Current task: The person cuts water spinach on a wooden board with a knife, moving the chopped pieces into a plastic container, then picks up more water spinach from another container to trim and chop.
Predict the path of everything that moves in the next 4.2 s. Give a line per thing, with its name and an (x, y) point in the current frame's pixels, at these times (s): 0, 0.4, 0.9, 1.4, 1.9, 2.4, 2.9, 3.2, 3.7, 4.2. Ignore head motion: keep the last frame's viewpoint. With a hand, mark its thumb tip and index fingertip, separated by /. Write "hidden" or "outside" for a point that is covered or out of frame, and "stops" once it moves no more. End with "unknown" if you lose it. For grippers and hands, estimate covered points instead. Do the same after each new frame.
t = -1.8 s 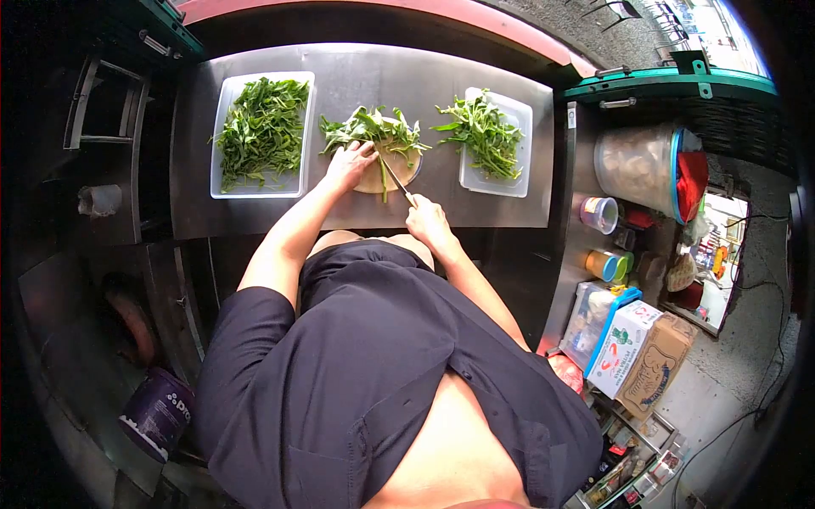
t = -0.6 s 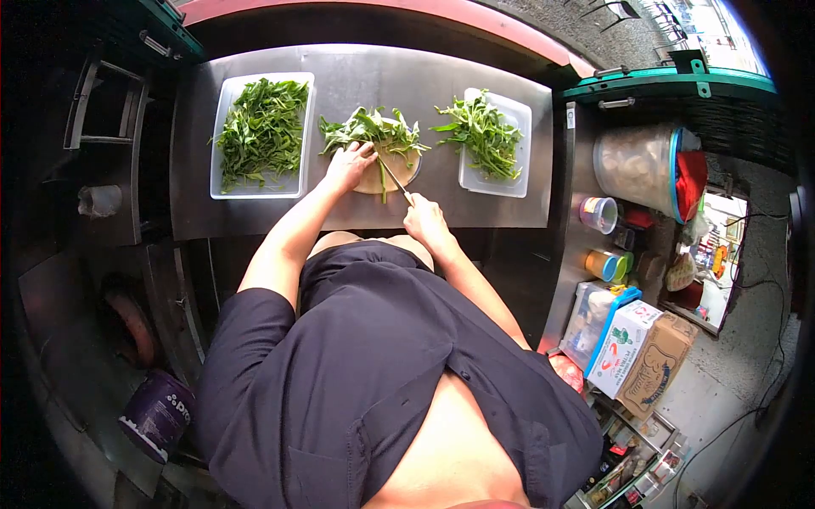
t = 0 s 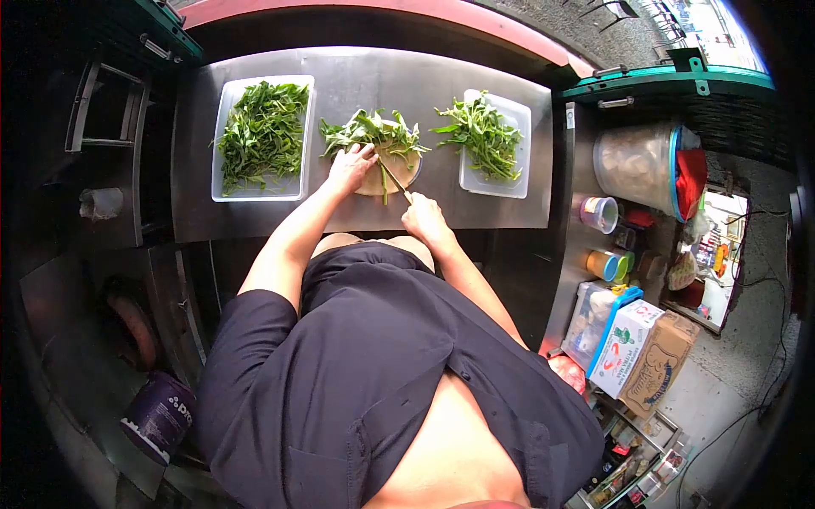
kitchen knife with wooden handle: (399, 186) (401, 189) (401, 190) (403, 199) (406, 206) (406, 205) (405, 204) (405, 207) (409, 207) (410, 198)
left hand: (357, 173)/(376, 155) (356, 174)/(376, 156) (356, 175)/(375, 157) (356, 178)/(374, 157) (356, 179)/(376, 154) (358, 191)/(385, 176) (360, 189)/(384, 175) (357, 191)/(385, 176) (369, 183)/(384, 174) (367, 181)/(386, 170)
right hand: (412, 208)/(412, 203) (414, 214)/(414, 209) (416, 217)/(416, 213) (417, 224)/(416, 218) (419, 227)/(418, 224) (421, 227)/(419, 222) (421, 227)/(419, 224) (420, 229)/(417, 228) (424, 230)/(421, 227) (425, 220)/(423, 216)

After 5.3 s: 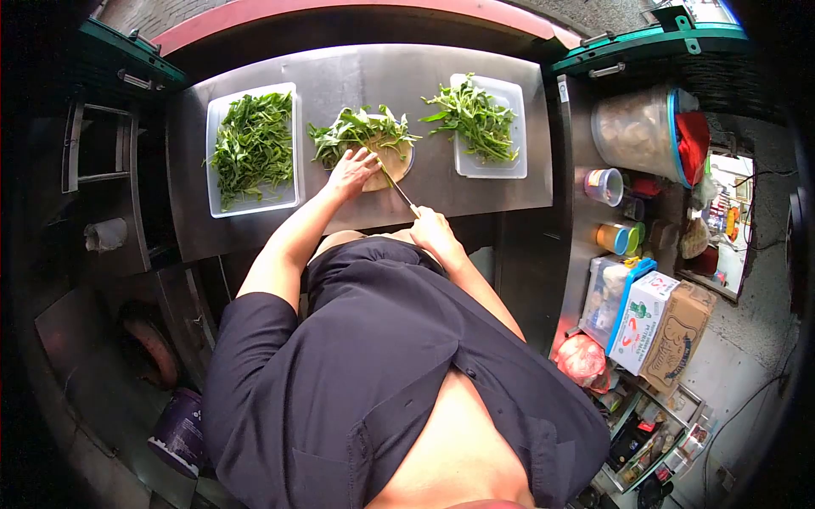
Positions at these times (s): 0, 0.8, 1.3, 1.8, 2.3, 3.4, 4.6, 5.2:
kitchen knife with wooden handle: (402, 195) (408, 201) (410, 201) (410, 201) (409, 199) (409, 197) (416, 205) (420, 211)
right hand: (420, 222)/(418, 216) (423, 228)/(422, 221) (425, 225)/(424, 220) (425, 223)/(423, 217) (426, 223)/(424, 218) (425, 220)/(424, 214) (435, 231)/(434, 223) (435, 236)/(432, 224)

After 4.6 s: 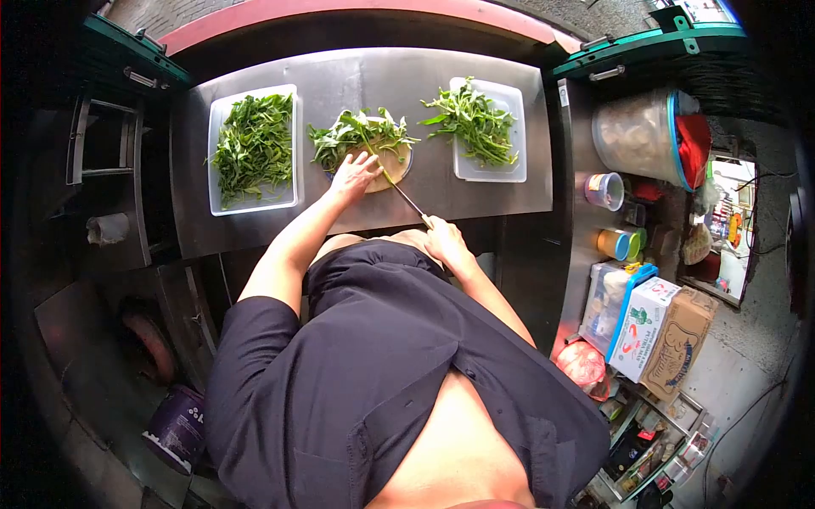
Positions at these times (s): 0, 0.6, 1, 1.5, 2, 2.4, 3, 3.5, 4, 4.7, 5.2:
kitchen knife with wooden handle: (413, 206) (417, 212) (437, 205) (437, 178) (411, 191) (407, 190) (402, 189) (409, 194) (415, 193) (410, 182) (413, 176)
water spinach stalks: (381, 168) (380, 168) (381, 170) (377, 174) (373, 170) stops
left hand: (360, 187)/(381, 170) (365, 179)/(381, 169) (378, 171)/(380, 170) (376, 179)/(376, 178) (378, 171)/(378, 167) (380, 172)/(379, 165) (380, 170)/(379, 169) (380, 171)/(379, 168) (380, 170)/(376, 168) (373, 173)/(377, 170) (371, 172)/(372, 169)
right hand: (431, 232)/(430, 225) (431, 238)/(429, 226) (449, 239)/(451, 225) (453, 205)/(451, 189) (427, 214)/(424, 200) (421, 215)/(420, 202) (418, 215)/(416, 203) (423, 216)/(421, 202) (436, 217)/(430, 207) (428, 210)/(426, 196) (430, 201)/(428, 189)

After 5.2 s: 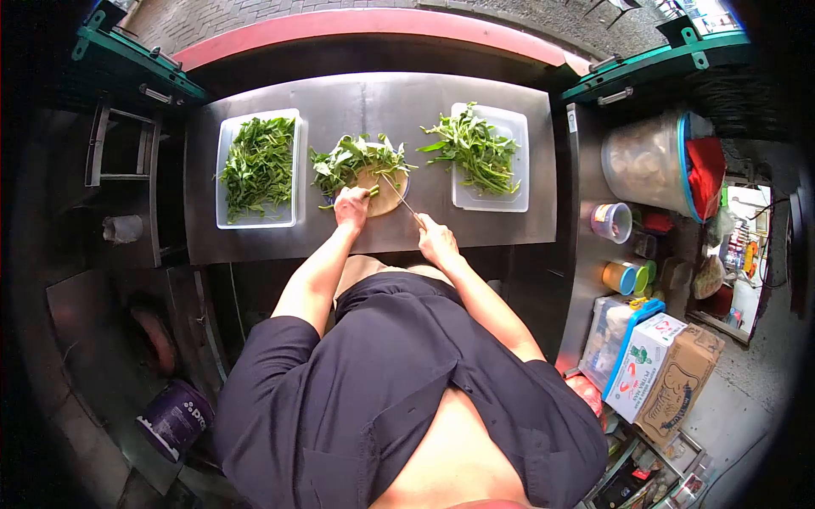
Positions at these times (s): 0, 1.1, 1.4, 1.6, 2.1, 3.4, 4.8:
kitchen knife with wooden handle: (405, 204) (395, 219) (393, 220) (394, 220) (392, 220) (401, 217) (394, 223)
right hand: (421, 230)/(420, 217) (412, 244)/(409, 233) (410, 245)/(408, 236) (411, 245)/(409, 237) (410, 248)/(408, 238) (419, 243)/(416, 229) (414, 247)/(412, 238)

